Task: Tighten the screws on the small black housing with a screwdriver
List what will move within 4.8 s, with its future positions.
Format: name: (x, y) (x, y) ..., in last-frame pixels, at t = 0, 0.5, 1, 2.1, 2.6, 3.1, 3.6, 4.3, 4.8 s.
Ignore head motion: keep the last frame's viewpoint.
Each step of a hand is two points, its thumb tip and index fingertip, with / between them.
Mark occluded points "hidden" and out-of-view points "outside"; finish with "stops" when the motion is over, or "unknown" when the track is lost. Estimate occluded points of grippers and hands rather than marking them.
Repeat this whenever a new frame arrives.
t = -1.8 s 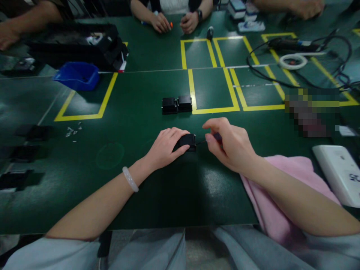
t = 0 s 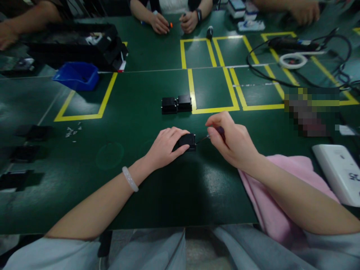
right hand: (210, 130)/(207, 128) (212, 131)/(212, 131) (211, 131)/(208, 128) (211, 131)/(206, 127) (208, 134)/(204, 130) (205, 135)/(206, 135) (209, 133)/(205, 129) stops

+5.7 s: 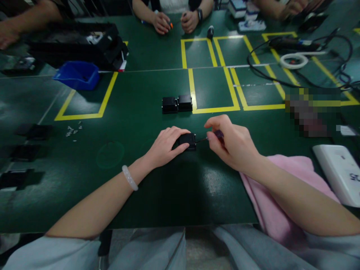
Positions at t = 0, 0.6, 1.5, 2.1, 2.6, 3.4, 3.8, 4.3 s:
purple-handled screwdriver: (216, 135) (218, 133) (210, 126) (210, 129) (209, 131) (209, 132) (209, 131) (210, 128)
right hand: (209, 133)/(205, 129) (209, 130)/(212, 131) (198, 127)/(202, 126) (202, 131)/(201, 129) (199, 134)/(204, 132) (198, 133)/(202, 132) (198, 134)/(203, 133) (202, 130)/(204, 129)

